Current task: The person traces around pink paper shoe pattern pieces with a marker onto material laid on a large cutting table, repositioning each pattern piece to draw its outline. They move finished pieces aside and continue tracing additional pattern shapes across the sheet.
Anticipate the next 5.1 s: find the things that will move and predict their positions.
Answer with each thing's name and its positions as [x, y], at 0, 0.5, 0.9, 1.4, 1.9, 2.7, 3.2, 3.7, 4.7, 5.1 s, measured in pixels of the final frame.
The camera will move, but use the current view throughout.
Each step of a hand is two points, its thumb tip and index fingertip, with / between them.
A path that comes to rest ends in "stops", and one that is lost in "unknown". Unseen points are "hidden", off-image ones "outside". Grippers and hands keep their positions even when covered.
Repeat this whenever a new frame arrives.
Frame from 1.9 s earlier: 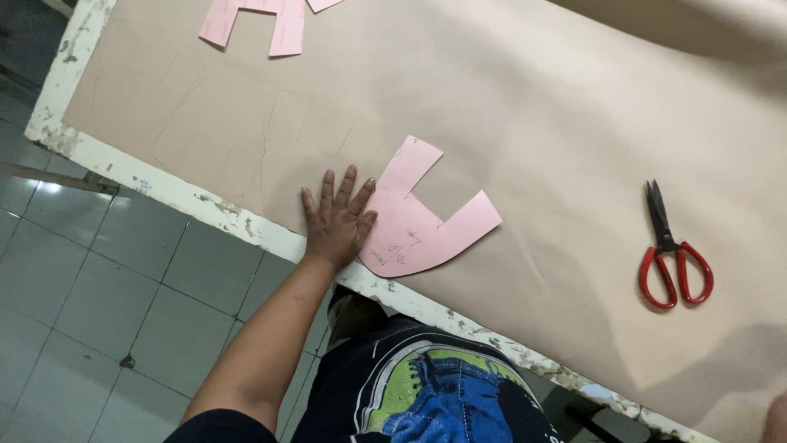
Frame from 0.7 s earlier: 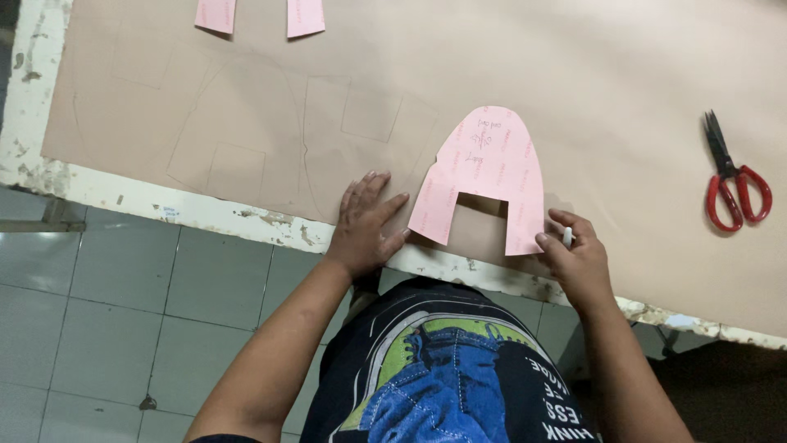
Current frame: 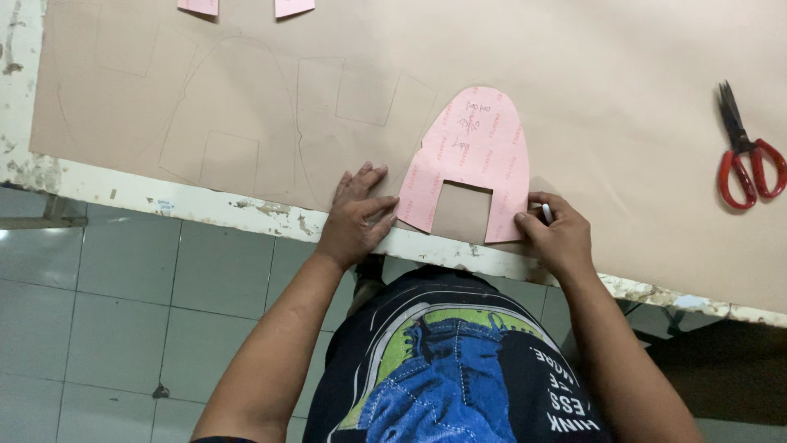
black pencil with white cap: [546, 213] [547, 211] [546, 212] [538, 214] [530, 210] [412, 175] [392, 195] [431, 119] [548, 239] [547, 250]
left hand: [393, 218]/[396, 202] [395, 218]/[397, 203] [394, 216]/[396, 199] [392, 215]/[393, 200] [423, 199]/[429, 186] [494, 208]/[478, 157] [498, 202]/[485, 159] [491, 223]/[469, 157] [498, 223]/[495, 139] [498, 223]/[493, 140]
right hand: [521, 217]/[530, 200] [522, 216]/[530, 202] [520, 216]/[528, 205] [517, 217]/[530, 188] [514, 216]/[527, 187] [406, 186]/[407, 179] [397, 208]/[396, 196] [429, 122]/[432, 120] [537, 237]/[539, 232] [537, 249]/[540, 244]

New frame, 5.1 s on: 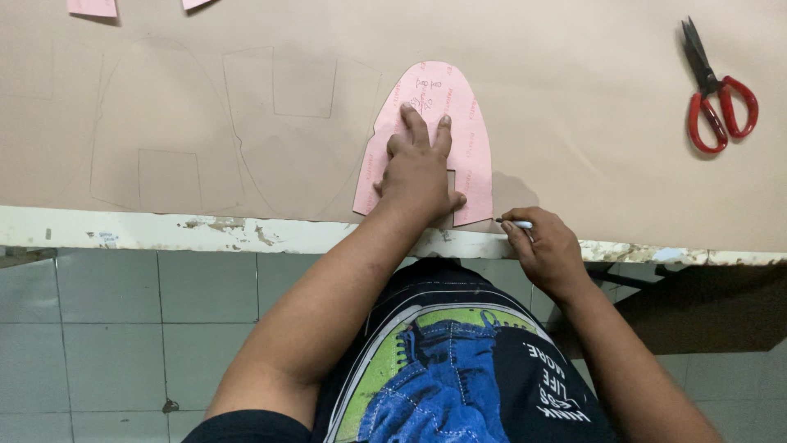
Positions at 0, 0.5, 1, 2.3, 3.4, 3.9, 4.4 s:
pink paper shoe pattern: [427, 133] [427, 133] [427, 133] [427, 133] [424, 131] [444, 131] [347, 7]
black pencil with white cap: [516, 224] [477, 236] [472, 189] [412, 229] [491, 172] [518, 155] [400, 84]
left hand: [463, 204]/[446, 115] [460, 204]/[442, 121] [422, 173]/[440, 122] [380, 155]/[408, 125] [379, 200]/[388, 146] [340, 178]/[340, 145] outside
right hand: [507, 225]/[509, 219] [467, 239]/[468, 230] [461, 193]/[465, 184] [408, 238]/[404, 227] [476, 179]/[479, 160] [496, 158]/[496, 159] [373, 77]/[379, 70]

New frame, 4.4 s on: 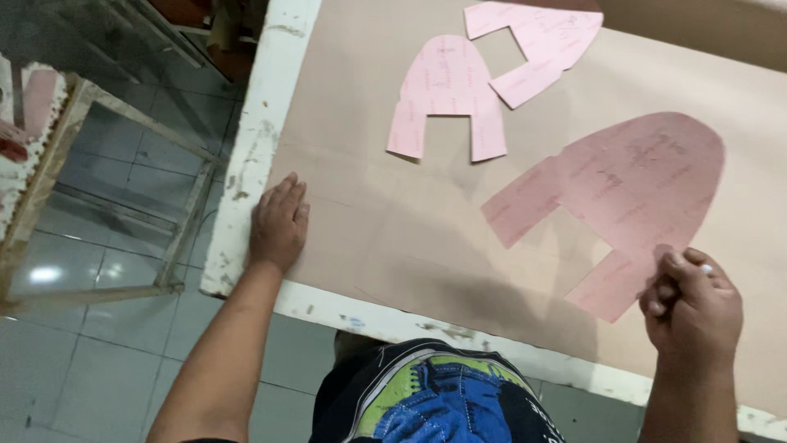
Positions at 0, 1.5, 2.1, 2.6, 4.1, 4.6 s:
pink paper shoe pattern: [633, 191] [433, 25] stops
pink paper shoe pattern: [448, 89] [370, 193] [391, 135] stops
black pencil with white cap: [705, 269] hidden [428, 126] stops
left hand: [311, 202]/[307, 176] [277, 147]/[274, 141] [326, 128]/[324, 94] [323, 118]/[324, 85] stops
right hand: [674, 257]/[672, 250] [416, 136]/[403, 159] [400, 128]/[420, 133] [398, 127]/[429, 128] [399, 130]/[428, 133] [400, 134]/[429, 134]

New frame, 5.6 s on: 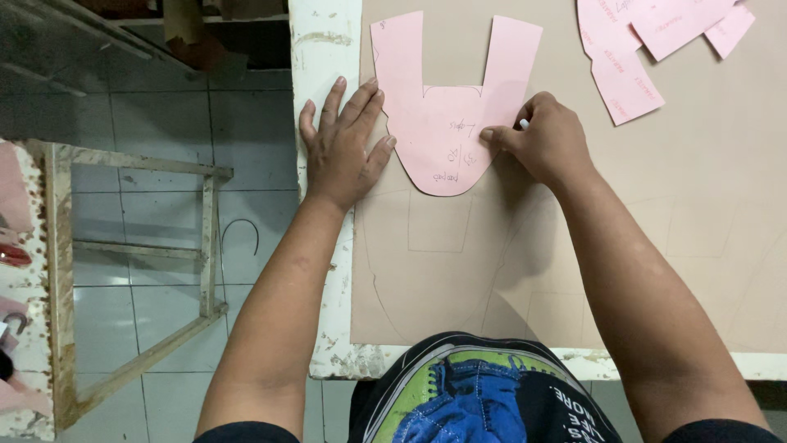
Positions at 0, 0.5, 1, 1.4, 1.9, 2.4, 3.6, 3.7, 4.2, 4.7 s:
left hand: [390, 143]/[379, 98] [406, 153]/[381, 98] [405, 154]/[380, 98] [403, 154]/[381, 98] [408, 158]/[382, 103] [406, 159]/[386, 109] [406, 160]/[386, 108] [407, 160]/[386, 108] [407, 159]/[388, 107] [407, 163]/[391, 114]

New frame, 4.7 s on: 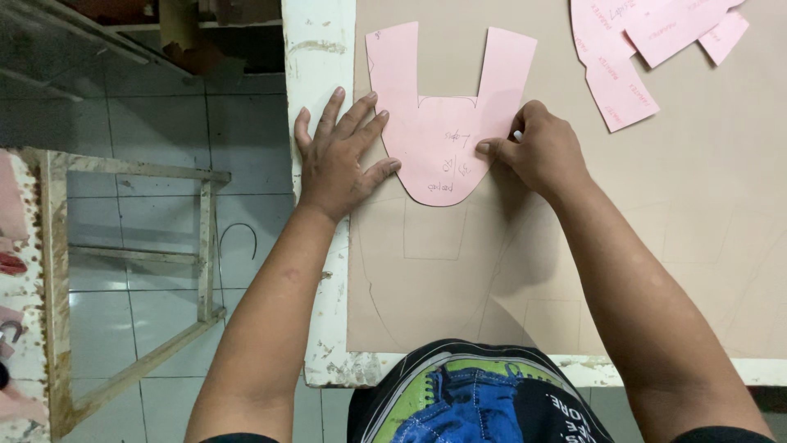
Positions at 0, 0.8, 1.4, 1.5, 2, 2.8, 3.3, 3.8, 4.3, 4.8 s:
black pencil with white cap: [518, 135] [402, 103] [418, 121] [418, 121] [453, 78] [442, 202] [454, 205] [449, 209] [485, 176] hidden
left hand: [402, 169]/[386, 120] [421, 165]/[418, 143] [432, 160]/[425, 123] [440, 164]/[430, 127] [431, 153]/[418, 121] [418, 199]/[430, 197] [424, 203]/[436, 199] [430, 207]/[441, 202] [451, 183]/[468, 179] [452, 199]/[447, 181]
right hand: [479, 149]/[520, 133] [386, 113]/[394, 106] [423, 86]/[427, 80] [423, 109]/[439, 101] [456, 97]/[461, 97] [484, 215]/[475, 198] [481, 216]/[485, 201] [473, 218]/[475, 207] [486, 180]/[481, 158] [405, 158]/[403, 148]

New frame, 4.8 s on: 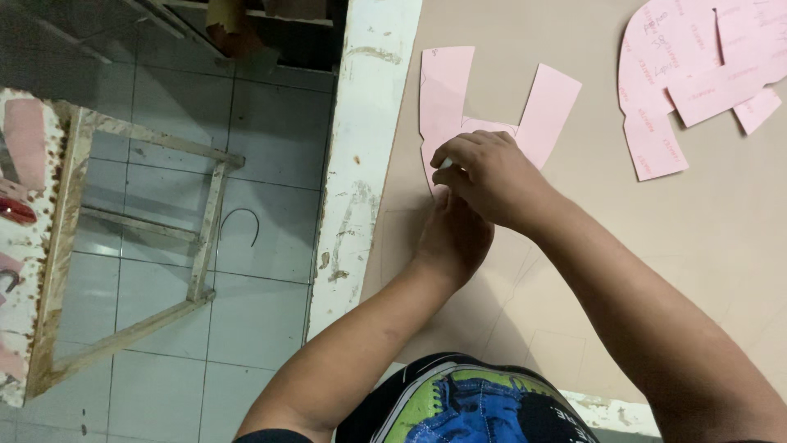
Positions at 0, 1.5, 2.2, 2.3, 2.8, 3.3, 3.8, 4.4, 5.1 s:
black pencil with white cap: hidden [435, 27] [481, 30] [485, 31] [496, 47] [498, 107] [538, 113] [567, 50] [606, 71]
left hand: [475, 221]/[473, 203] [471, 208]/[456, 110] [461, 199]/[449, 105] [463, 201]/[450, 104] [468, 208]/[450, 104] [465, 197]/[450, 107] [464, 184]/[498, 127] [466, 186]/[514, 132] [464, 190]/[513, 133]
right hand: [442, 174]/[441, 164] [409, 11]/[416, 9] [466, 14]/[472, 13] [473, 15]/[479, 13] [479, 41]/[487, 36] [491, 111]/[492, 109] [533, 115]/[537, 117] [549, 46]/[555, 44] [589, 68]/[594, 71]

